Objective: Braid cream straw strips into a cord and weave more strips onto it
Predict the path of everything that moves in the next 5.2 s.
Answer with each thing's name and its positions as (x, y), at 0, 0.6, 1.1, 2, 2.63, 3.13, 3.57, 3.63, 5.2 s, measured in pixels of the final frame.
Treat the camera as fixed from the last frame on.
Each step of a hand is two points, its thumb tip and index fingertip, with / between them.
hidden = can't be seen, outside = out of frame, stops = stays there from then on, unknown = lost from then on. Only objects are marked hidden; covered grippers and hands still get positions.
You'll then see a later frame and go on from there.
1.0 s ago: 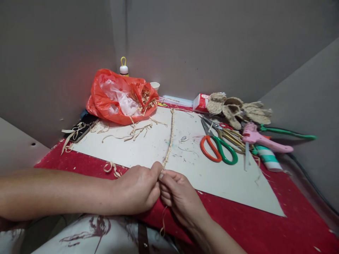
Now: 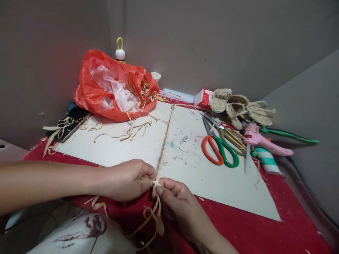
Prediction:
left hand: (154, 184)/(153, 195) (156, 183)/(149, 191) (160, 185)/(151, 192) (169, 190)/(162, 204) (170, 188)/(163, 202) (165, 184)/(156, 196) (164, 185)/(152, 193) (164, 185)/(153, 193) (156, 197)/(162, 200)
right hand: (155, 184)/(158, 199) (154, 187)/(157, 201) (159, 189)/(160, 205) (159, 201)/(154, 205) (188, 201)/(182, 187) (175, 204)/(165, 205) (237, 228)/(228, 209) (232, 223)/(222, 203) (156, 181)/(156, 203)

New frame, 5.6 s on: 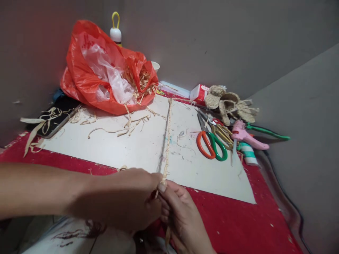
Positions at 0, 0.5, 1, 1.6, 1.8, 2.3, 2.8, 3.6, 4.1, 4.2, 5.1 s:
right hand: (159, 182)/(158, 197) (162, 184)/(160, 197) (160, 186)/(157, 201) (163, 194)/(165, 214) (154, 197)/(155, 215) (150, 212)/(148, 216) (190, 198)/(179, 183) (160, 183)/(166, 204) (160, 184)/(161, 207) (159, 185)/(158, 206) (172, 190)/(167, 203)

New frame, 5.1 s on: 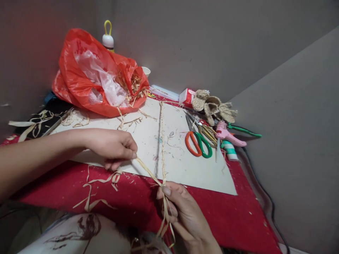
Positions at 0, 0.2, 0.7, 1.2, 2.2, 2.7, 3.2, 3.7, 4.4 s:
left hand: (139, 160)/(124, 164) (129, 130)/(127, 133) (154, 183)/(150, 193) (155, 186)/(148, 195) (156, 185)/(151, 196) (164, 187)/(163, 200) (164, 188)/(156, 198) (164, 186)/(155, 196) (155, 188)/(150, 200)
right hand: (162, 186)/(158, 198) (162, 185)/(156, 197) (153, 185)/(150, 197) (154, 186)/(153, 201) (146, 197)/(143, 207) (153, 199)/(144, 203) (139, 208)/(134, 212) (185, 202)/(173, 194) (153, 190)/(142, 180)

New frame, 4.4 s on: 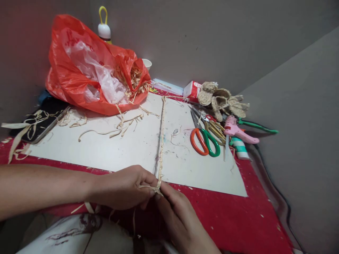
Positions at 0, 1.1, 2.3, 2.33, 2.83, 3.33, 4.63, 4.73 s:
braided cream straw cord: (162, 145) (159, 143) (154, 145) (155, 145) (155, 144) (154, 142) (155, 146) (155, 145)
left hand: (157, 193)/(152, 207) (153, 191)/(154, 192) (135, 226)/(141, 235) (135, 226)/(140, 232) (133, 220)/(144, 214) unknown
right hand: (155, 195)/(143, 184) (153, 194)/(146, 189) (147, 188)/(144, 207) (147, 188)/(143, 205) (146, 190)/(139, 193) (149, 192)/(145, 202) (153, 200)/(143, 200) (155, 200)/(147, 206)

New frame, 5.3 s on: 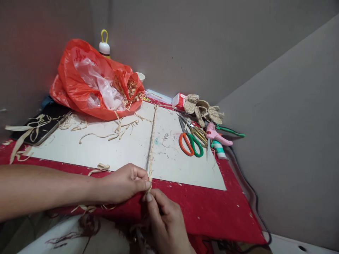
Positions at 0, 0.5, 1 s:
right hand: (148, 196)/(146, 210) (149, 202)/(141, 198) (185, 195)/(175, 194)

